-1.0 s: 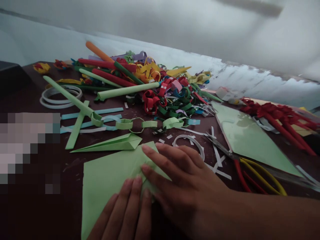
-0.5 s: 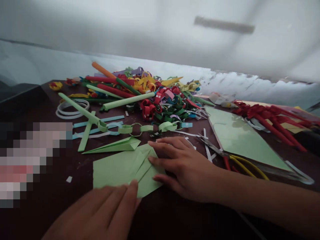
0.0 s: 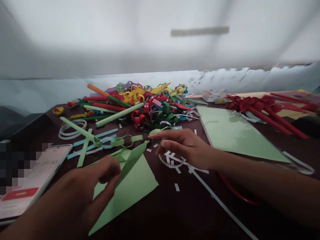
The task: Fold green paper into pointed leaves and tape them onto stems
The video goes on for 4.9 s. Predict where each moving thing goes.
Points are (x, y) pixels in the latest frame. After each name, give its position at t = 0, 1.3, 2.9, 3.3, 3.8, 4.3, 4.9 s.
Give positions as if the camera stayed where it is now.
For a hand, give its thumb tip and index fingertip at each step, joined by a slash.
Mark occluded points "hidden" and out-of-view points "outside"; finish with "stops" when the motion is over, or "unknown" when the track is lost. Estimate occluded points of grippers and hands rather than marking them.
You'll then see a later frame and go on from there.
folded green paper leaf: (131, 160) (155, 140) (147, 129) (165, 145) (149, 133) (151, 116) (146, 132)
thin white tape roll: (171, 155) (171, 155) (171, 155) (171, 155) (171, 155) (176, 147) (167, 131)
left hand: (114, 175)/(116, 179) (151, 144)/(148, 144) (161, 136)/(153, 143) (160, 131)/(159, 124) (139, 122)/(133, 128) (138, 120)/(137, 123) (148, 129)/(150, 135)
right hand: (158, 146)/(148, 140) (170, 134)/(160, 128) (203, 162)/(194, 146) (170, 129)/(171, 133) (175, 169)/(169, 156) (183, 137)/(171, 139) (150, 136)/(142, 112)

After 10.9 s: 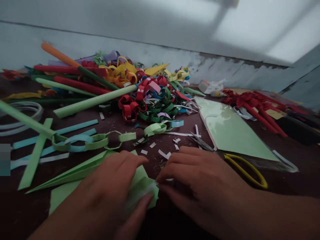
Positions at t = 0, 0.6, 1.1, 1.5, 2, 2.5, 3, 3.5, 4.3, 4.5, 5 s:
folded green paper leaf: (142, 189) (155, 201) (158, 197) (152, 183) (157, 187) (156, 192) (177, 130) (169, 118) (136, 90) (169, 105) (157, 95)
thin white tape roll: (169, 181) (175, 162) (182, 143) (192, 149) (183, 144) (167, 144) (190, 130) (176, 140) (168, 156) (177, 201) (167, 164)
left hand: (142, 189)/(151, 167) (170, 193)/(172, 215) (185, 171)/(171, 183) (179, 144)/(163, 168) (172, 144)/(158, 158) (176, 154)/(166, 166) (167, 160)/(154, 172) (160, 149)/(149, 169) (146, 137)/(144, 144) (148, 137)/(146, 161) (137, 132)/(140, 155)
right hand: (160, 185)/(159, 191) (174, 180)/(169, 189) (182, 167)/(177, 171) (207, 121)/(206, 117) (173, 141)/(169, 147) (169, 153)/(165, 151) (191, 106)/(187, 113) (177, 135)/(171, 132) (175, 154)/(165, 146) (176, 168)/(167, 163) (169, 189)/(158, 167)

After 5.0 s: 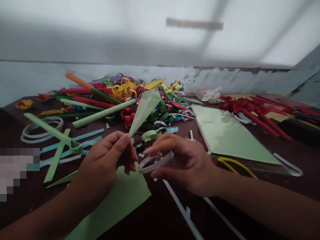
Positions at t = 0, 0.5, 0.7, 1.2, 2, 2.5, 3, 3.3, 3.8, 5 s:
folded green paper leaf: (146, 108) (161, 125) (159, 133) (141, 126) (129, 131) (128, 140) (128, 143) (128, 143) (128, 144) (155, 143)
thin white tape roll: (157, 162) (150, 176) stops
left hand: (132, 136)/(133, 154) (152, 155)/(148, 174) (154, 160)/(155, 176) (158, 162)/(158, 169) (152, 155)/(157, 171) (151, 158)/(150, 182) (155, 160)/(152, 184) (153, 160)/(152, 182) (154, 160)/(151, 183) (156, 156)/(161, 162)
right hand: (150, 176)/(143, 160) (159, 161)/(147, 160) (157, 162)/(150, 158) (153, 159)/(146, 154) (151, 158)/(143, 155) (150, 163)/(143, 163) (151, 164)/(143, 166) (152, 165)/(143, 169) (151, 164)/(143, 169) (159, 148)/(158, 151)

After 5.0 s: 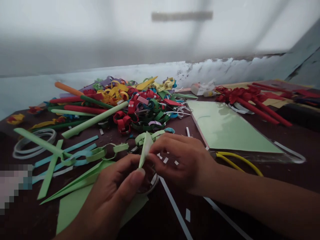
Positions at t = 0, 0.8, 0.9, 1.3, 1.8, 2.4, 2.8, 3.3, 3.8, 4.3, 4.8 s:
folded green paper leaf: (146, 148) (144, 133) (134, 125) (130, 111) (133, 116) (110, 111) (101, 106) (138, 125) (144, 146) (140, 157) (141, 156)
thin white tape roll: (146, 180) (146, 180) (146, 180) (146, 180) (137, 173) (129, 156) (124, 155) (151, 165) (165, 173) (155, 174) (157, 167)
white tape backing strip: hidden (166, 117) (172, 111) hidden hidden hidden hidden hidden hidden hidden hidden
left hand: (145, 164)/(154, 167) (129, 156)/(130, 169) (121, 154)/(122, 164) (117, 142)/(125, 146) (123, 148)/(128, 163) (110, 139)/(116, 148) (106, 137)/(110, 146) (129, 145)/(131, 149) (133, 154)/(138, 150) (143, 156)/(142, 152) (139, 154)/(141, 144)
right hand: (151, 153)/(150, 156) (176, 113)/(177, 116) (186, 110)/(188, 114) (163, 149)/(162, 149) (146, 179)/(135, 174) (158, 147)/(148, 146) (163, 159)/(147, 146) (153, 159)/(144, 155) (148, 169)/(153, 170) (144, 171)/(145, 173) (140, 171)/(151, 157)

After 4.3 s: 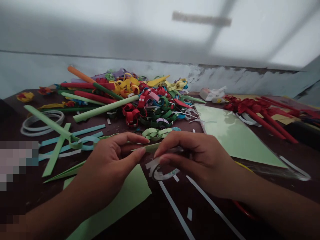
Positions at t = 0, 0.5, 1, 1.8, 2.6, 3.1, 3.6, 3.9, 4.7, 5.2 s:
folded green paper leaf: (151, 147) (154, 146) (153, 147) (154, 148) (152, 144) (152, 146) (150, 147) (155, 144) stops
thin white tape roll: (164, 167) (166, 160) (170, 163) (170, 170) (170, 154) (170, 155) (170, 155) (180, 145) (190, 132) (188, 131)
left hand: (154, 147)/(152, 144) (152, 143)/(153, 135) (158, 145)/(152, 135) (160, 148)/(152, 136) (152, 141)/(143, 132) (151, 142)/(143, 134) (154, 139)/(154, 137) (146, 140)/(147, 134) unknown
right hand: (157, 161)/(157, 162) (153, 160)/(164, 148) (151, 151)/(164, 147) (150, 149)/(164, 148) (156, 141)/(166, 145) (154, 141)/(163, 144) (157, 144)/(154, 141) (164, 134)/(161, 126) (170, 130)/(165, 125) (169, 129)/(166, 128)

